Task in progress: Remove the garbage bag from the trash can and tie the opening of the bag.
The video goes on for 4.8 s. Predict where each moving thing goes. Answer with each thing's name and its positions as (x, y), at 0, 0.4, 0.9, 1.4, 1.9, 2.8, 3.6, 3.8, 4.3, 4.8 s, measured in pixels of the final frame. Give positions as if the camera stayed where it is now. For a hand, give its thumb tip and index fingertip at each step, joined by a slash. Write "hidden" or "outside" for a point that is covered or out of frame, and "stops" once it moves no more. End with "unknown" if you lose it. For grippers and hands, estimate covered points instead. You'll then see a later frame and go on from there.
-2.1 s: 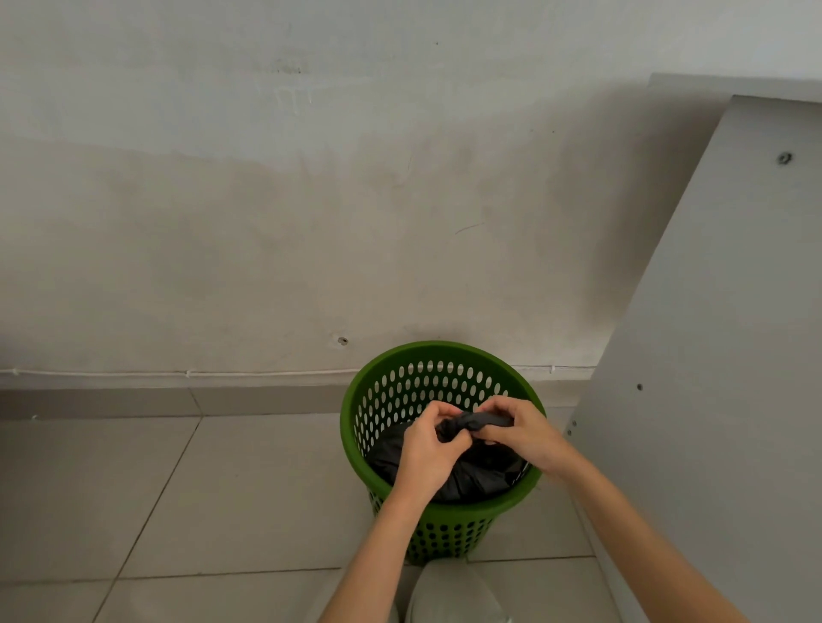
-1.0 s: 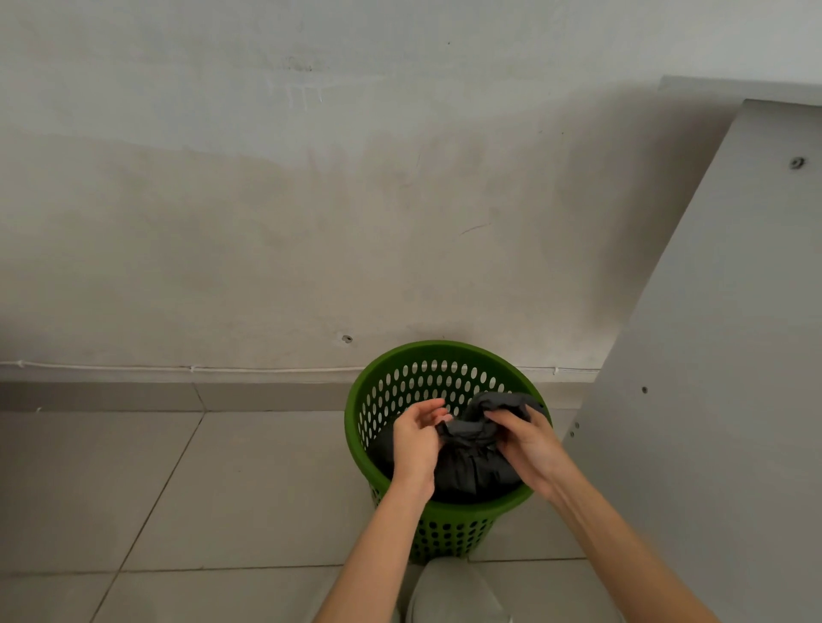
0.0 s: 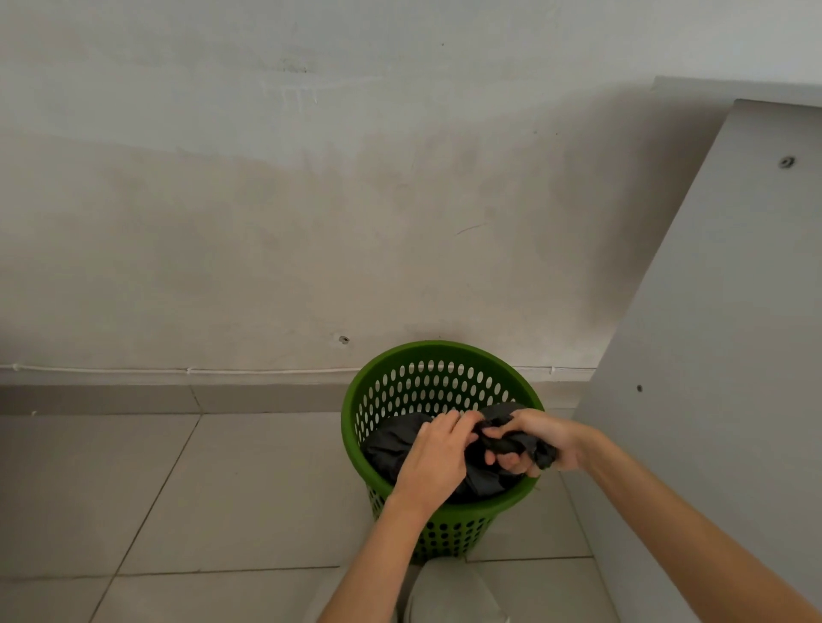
left hand: (471, 426)/(483, 406) (469, 414)/(478, 410) (476, 429)/(478, 405) (463, 400)/(479, 411) (480, 418)/(483, 435) (464, 421)/(482, 413) (474, 438)/(483, 431) (454, 424)/(468, 419) (462, 418)/(473, 417) (455, 420)/(473, 411)
right hand: (479, 427)/(486, 456) (472, 470)/(465, 392) (472, 421)/(487, 431) (544, 378)/(462, 387) (492, 426)/(500, 435) (481, 449)/(471, 436) (445, 411)/(447, 408) (444, 431)/(441, 417) (452, 430)/(450, 423) (452, 429)/(453, 427)

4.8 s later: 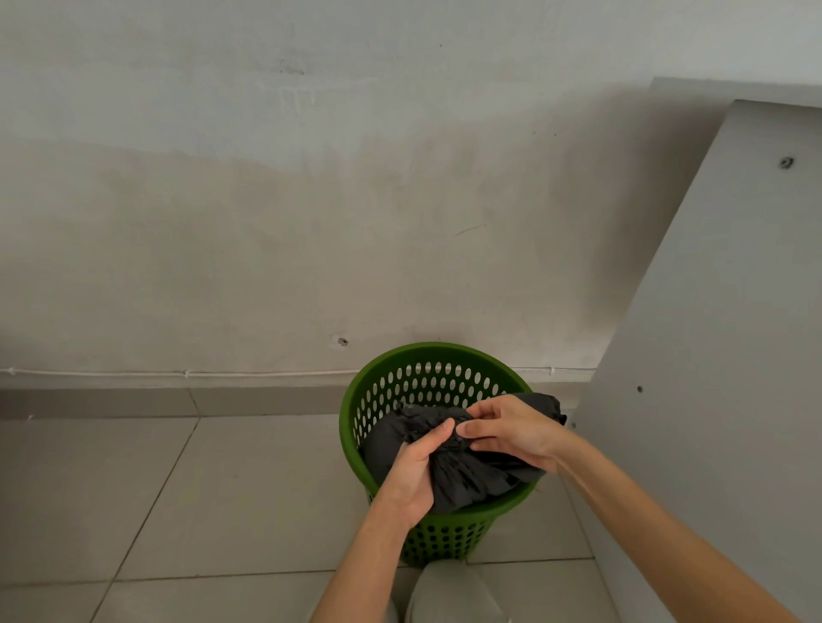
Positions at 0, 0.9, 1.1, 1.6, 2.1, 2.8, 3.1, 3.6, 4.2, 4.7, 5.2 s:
left hand: (455, 422)/(474, 413) (466, 426)/(476, 413) (463, 407)/(479, 406) (473, 433)/(478, 417) (467, 429)/(481, 414) (443, 400)/(482, 419) (437, 379)/(463, 410) (479, 414)/(500, 427) (466, 422)/(459, 393) (448, 414)/(445, 411) (467, 419)/(482, 423)
right hand: (453, 432)/(454, 429) (455, 423)/(457, 422) (456, 429)/(452, 427) (467, 438)/(450, 420) (459, 426)/(445, 416) (465, 423)/(464, 414) (460, 440)/(431, 388) (464, 442)/(455, 434) (472, 421)/(461, 404) (467, 430)/(469, 415) (475, 423)/(470, 410)

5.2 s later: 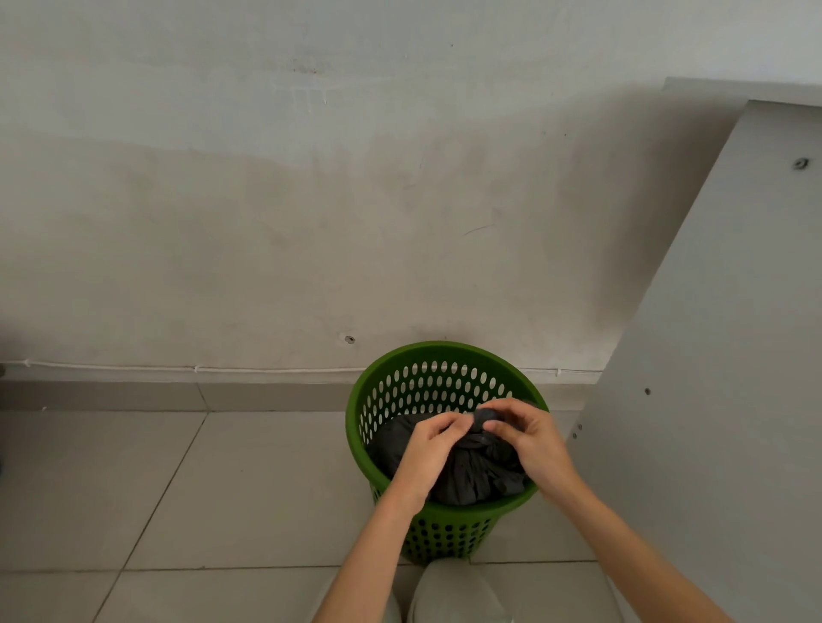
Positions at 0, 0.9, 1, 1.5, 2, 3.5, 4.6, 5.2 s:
left hand: (473, 417)/(488, 422) (479, 433)/(488, 417) (479, 440)/(492, 424) (476, 433)/(491, 422) (476, 433)/(494, 423) (482, 429)/(476, 423) (470, 446)/(477, 438) (469, 433)/(483, 405)
right hand: (481, 422)/(476, 409) (477, 421)/(467, 407) (477, 429)/(471, 418) (486, 426)/(480, 423) (479, 427)/(479, 422) (488, 401)/(481, 411) (482, 408)/(479, 421) (492, 412)/(475, 418)

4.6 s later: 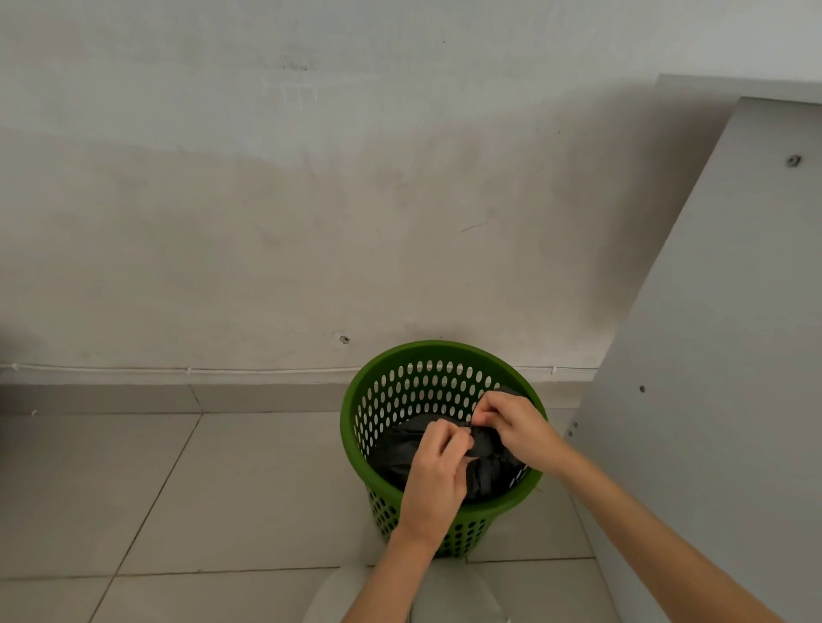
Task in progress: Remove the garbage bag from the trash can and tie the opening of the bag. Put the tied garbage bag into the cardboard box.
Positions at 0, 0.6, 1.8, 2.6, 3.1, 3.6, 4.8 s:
filled black garbage bag: (460, 456) (461, 457) (456, 461) (451, 458) (456, 459) (468, 431) hidden
left hand: (465, 447)/(471, 438) (464, 434)/(477, 405) (445, 441)/(459, 437) (463, 467)/(451, 453) (474, 438)/(458, 427) (500, 326)/(460, 298) unknown
right hand: (476, 408)/(473, 421) (486, 412)/(469, 419) (458, 442)/(474, 463) (453, 463)/(469, 485) (470, 427)/(473, 452) (473, 371)/(482, 351) unknown

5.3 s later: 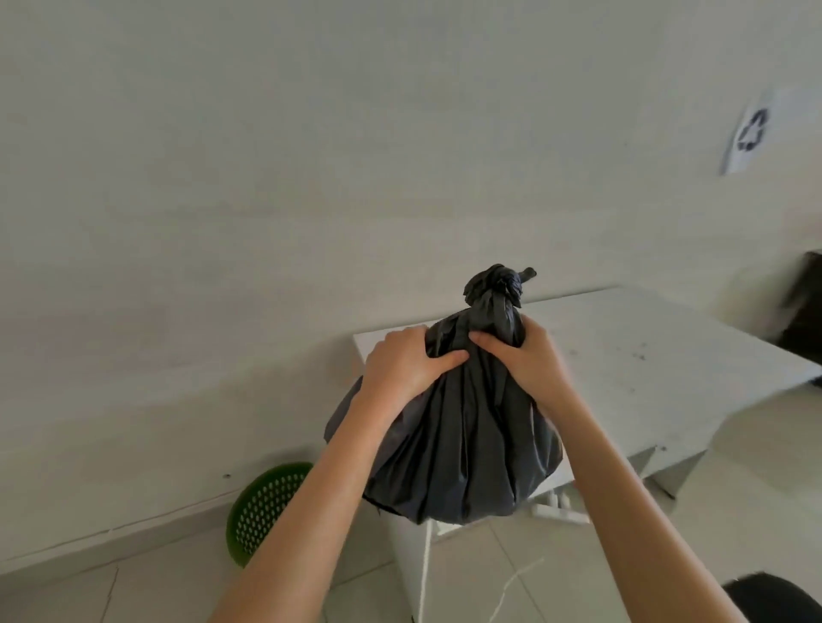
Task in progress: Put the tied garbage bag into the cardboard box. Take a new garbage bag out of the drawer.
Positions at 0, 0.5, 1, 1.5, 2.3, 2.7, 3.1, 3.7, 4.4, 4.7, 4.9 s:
filled black garbage bag: (452, 424) (706, 437) (743, 392) (791, 373) outside (764, 345) (714, 375) (676, 395) (683, 397) stops
left hand: (474, 348)/(449, 338) (764, 365)/(734, 367) (791, 312)/(775, 300) (813, 299)/(808, 295) outside (800, 306)/(801, 306) (723, 338)/(721, 339) (701, 364)/(687, 366) (756, 341)/(744, 343) (792, 366)/(778, 369) outside/(809, 395)
right hand: (469, 330)/(477, 316) (791, 353)/(801, 340) (811, 310)/(819, 304) outside outside (816, 311)/(813, 301) (740, 339)/(733, 334) (706, 363)/(698, 365) (752, 333)/(743, 336) (779, 348)/(769, 351) (806, 376)/(795, 380)

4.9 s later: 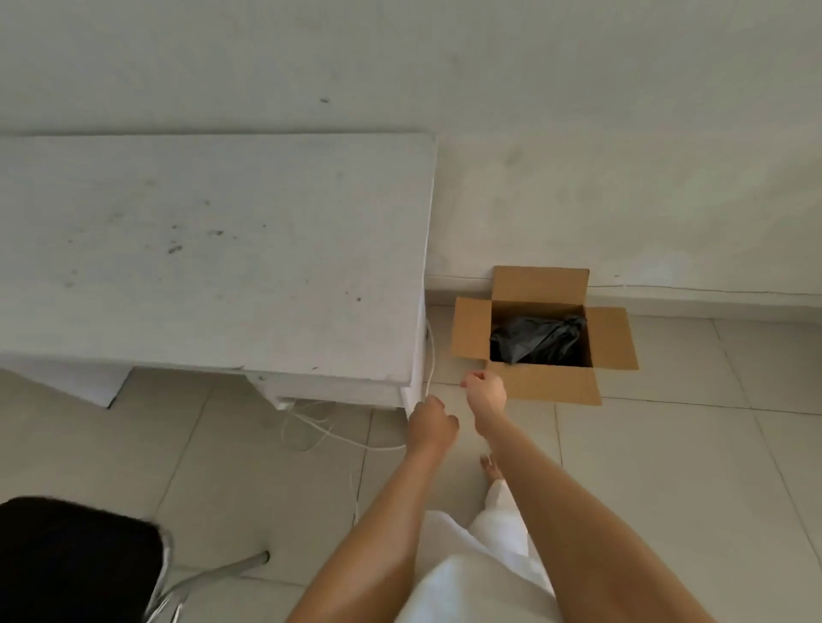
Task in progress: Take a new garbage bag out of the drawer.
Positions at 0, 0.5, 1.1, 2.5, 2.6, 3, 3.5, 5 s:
white desk drawer: hidden hidden hidden (282, 343) (276, 352) (253, 447) (227, 489) (261, 451)
folded new black garbage bag: hidden hidden hidden hidden hidden (181, 519) (181, 519) (285, 475)
left hand: (446, 417)/(438, 408) (284, 491)/(283, 482) (229, 438)/(236, 425) (286, 384)/(283, 354) (267, 380)/(267, 358) (239, 451)/(228, 437) (189, 457)/(198, 450) (221, 468)/(241, 463)
right hand: (471, 379)/(465, 377) (332, 457)/(324, 457) (294, 420)/(300, 401) (283, 346)/(280, 323) (277, 356)/(279, 332) (249, 454)/(253, 453) (204, 480)/(225, 472) (324, 476)/(295, 478)

